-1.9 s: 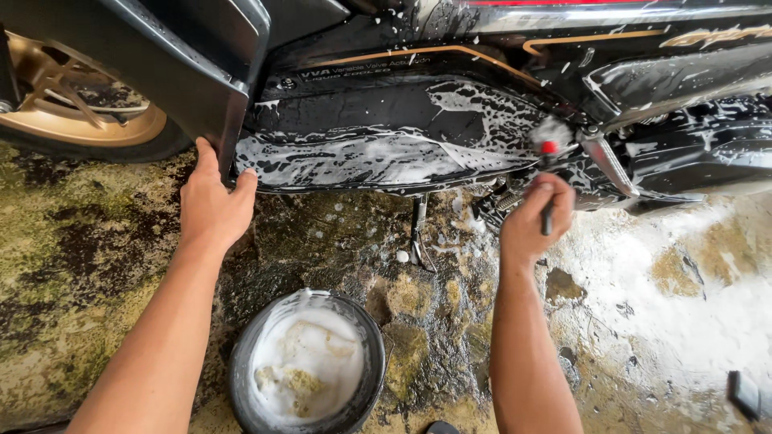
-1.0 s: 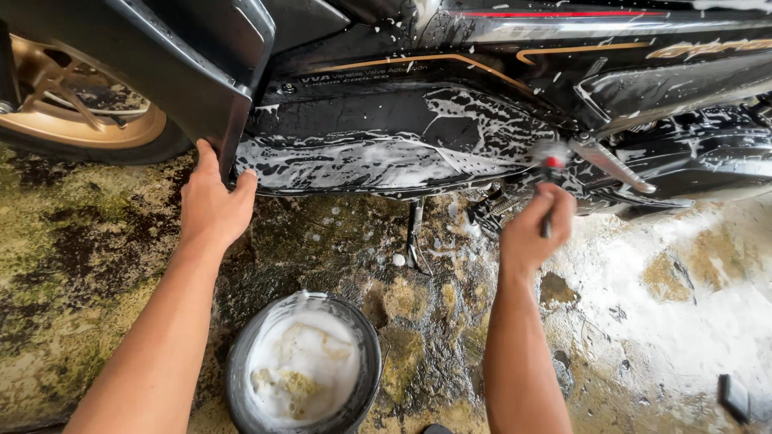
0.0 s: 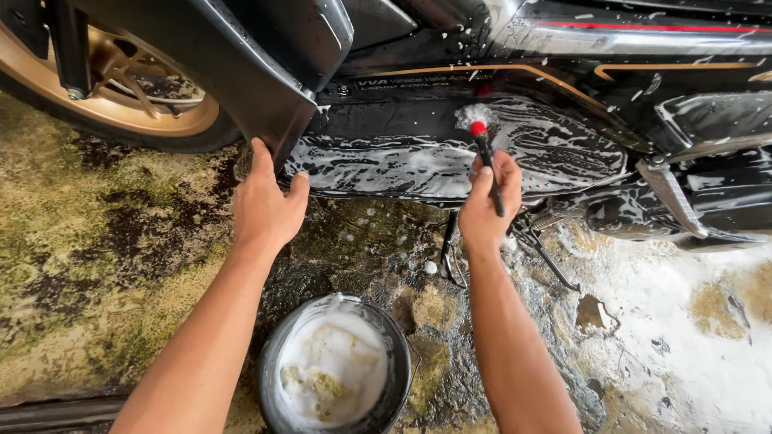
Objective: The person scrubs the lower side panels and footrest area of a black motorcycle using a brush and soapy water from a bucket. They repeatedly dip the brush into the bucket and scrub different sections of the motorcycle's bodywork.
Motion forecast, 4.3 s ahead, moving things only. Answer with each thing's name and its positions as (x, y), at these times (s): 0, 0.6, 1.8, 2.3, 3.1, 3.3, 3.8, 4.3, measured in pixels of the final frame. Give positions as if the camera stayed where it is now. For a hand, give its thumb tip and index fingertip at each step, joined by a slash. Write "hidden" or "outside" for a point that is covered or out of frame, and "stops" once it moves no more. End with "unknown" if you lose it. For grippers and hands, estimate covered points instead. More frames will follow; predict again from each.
black detailing brush with red collar: (485, 152) (492, 163) (547, 162) (458, 164) (418, 148) (447, 144) (464, 178) (377, 322)
left hand: (299, 175)/(254, 142) (297, 178)/(256, 142) (300, 176)/(255, 141) (308, 182)/(257, 144) (305, 184)/(256, 145) (306, 185)/(257, 145) (302, 187)/(255, 148) (313, 175)/(283, 151)
right hand: (498, 171)/(498, 157) (480, 175)/(477, 167) (563, 183)/(556, 170) (463, 173)/(456, 170) (432, 168)/(427, 157) (450, 166)/(444, 154) (469, 186)/(465, 180) (391, 316)/(378, 321)

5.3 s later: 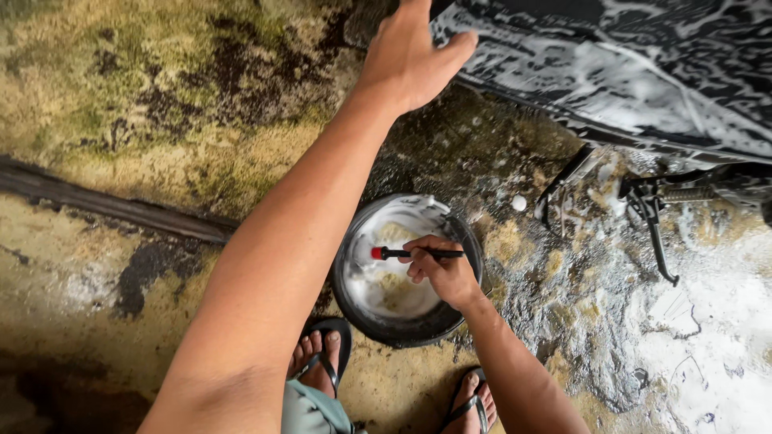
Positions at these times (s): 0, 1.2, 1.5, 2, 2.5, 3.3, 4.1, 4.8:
black detailing brush with red collar: (403, 253) outside (726, 90) (688, 81) (653, 43) (620, 35) (519, 7) (509, 25)
left hand: (477, 36)/outside (460, 29)/outside (456, 33)/outside (459, 32)/outside (440, 48)/outside (436, 59)/outside (426, 53)/outside (413, 51)/outside
right hand: (419, 252)/(405, 249) outside (716, 115)/(716, 102) (692, 78)/(672, 88) (617, 72)/(619, 52) (628, 71)/(621, 57) (500, 30)/(496, 14) (498, 35)/(487, 29)

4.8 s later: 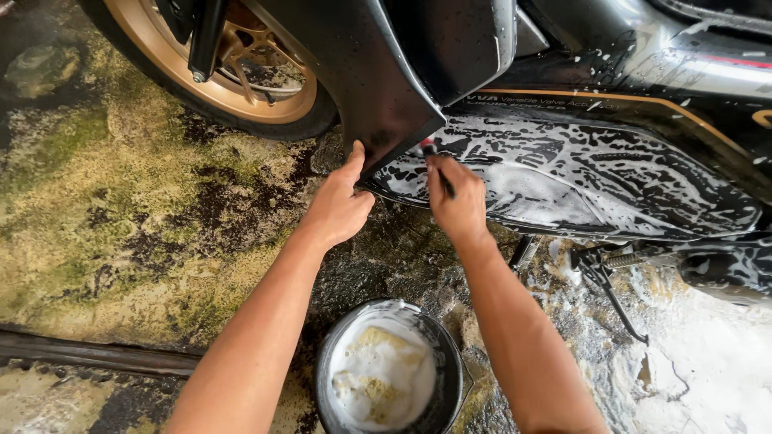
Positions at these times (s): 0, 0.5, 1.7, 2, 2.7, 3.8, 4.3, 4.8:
black detailing brush with red collar: (435, 163) (483, 175) (425, 173) (419, 173) (550, 192) (698, 268) (730, 249) (696, 217)
left hand: (362, 198)/(356, 148) (364, 199)/(356, 148) (359, 196)/(357, 147) (364, 198)/(358, 148) (359, 196)/(353, 150) (389, 192)/(356, 151) (393, 187)/(355, 153) (398, 189)/(357, 157)
right hand: (428, 170)/(420, 167) (466, 186)/(458, 178) (418, 169)/(408, 164) (414, 168)/(403, 172) (537, 198)/(528, 192) (682, 276)/(674, 262) (709, 259)/(697, 242) (681, 235)/(697, 217)

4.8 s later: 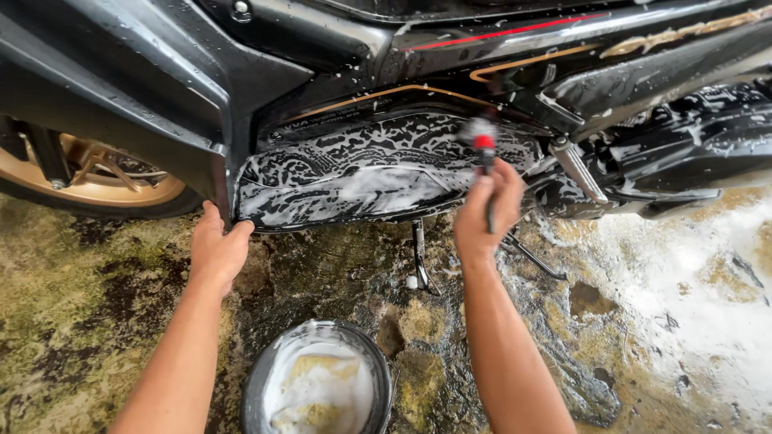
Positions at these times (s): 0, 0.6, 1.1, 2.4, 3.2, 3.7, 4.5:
black detailing brush with red collar: (487, 164) (428, 153) (358, 163) (284, 200) (319, 345) (324, 387) (377, 360)
black bucket of soapy water: (316, 387) (316, 387) (316, 387) (316, 387) (315, 404) (312, 398) (366, 339)
left hand: (244, 219)/(205, 203) (241, 222)/(205, 201) (238, 235)/(209, 205) (222, 238)/(213, 214) (257, 410)/(239, 406) outside (317, 375)/(312, 369)
right hand: (483, 181)/(490, 164) (424, 162)/(420, 153) (357, 174)/(352, 166) (275, 199)/(268, 201) (320, 343)/(311, 348) (326, 399)/(324, 398) (370, 362)/(371, 366)

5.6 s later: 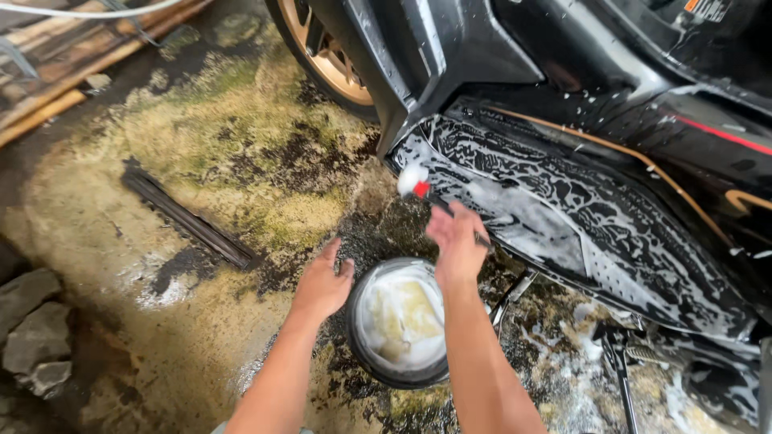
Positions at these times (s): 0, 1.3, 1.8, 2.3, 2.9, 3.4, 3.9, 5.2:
black detailing brush with red collar: (438, 203) (420, 167) (427, 165) (437, 159) (449, 164) (444, 148) (448, 136) (453, 142)
left hand: (352, 262)/(340, 242) (358, 241)/(341, 212) (345, 236)/(327, 210) (350, 232)/(328, 207) (351, 231)/(331, 209) (359, 216)/(344, 177) (365, 55)/outside outside
right hand: (458, 214)/(451, 204) (433, 172)/(429, 163) (450, 175)/(446, 164) (462, 173)/(456, 164) (467, 179)/(460, 171) (465, 159)/(459, 151) (467, 142)/(461, 137) (474, 155)/(474, 143)

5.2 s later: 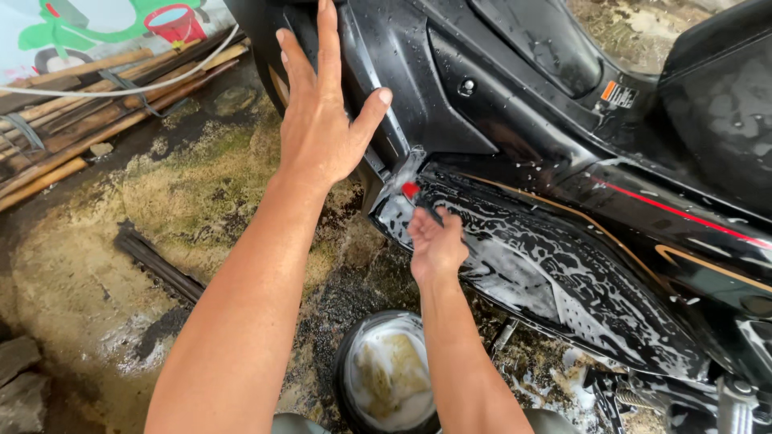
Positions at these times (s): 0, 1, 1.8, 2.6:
black detailing brush with red collar: (426, 206) (468, 163) (482, 171) (432, 183)
right hand: (446, 217)/(445, 206) (471, 181)/(463, 172) (484, 191)/(476, 183) (436, 189)/(428, 184)

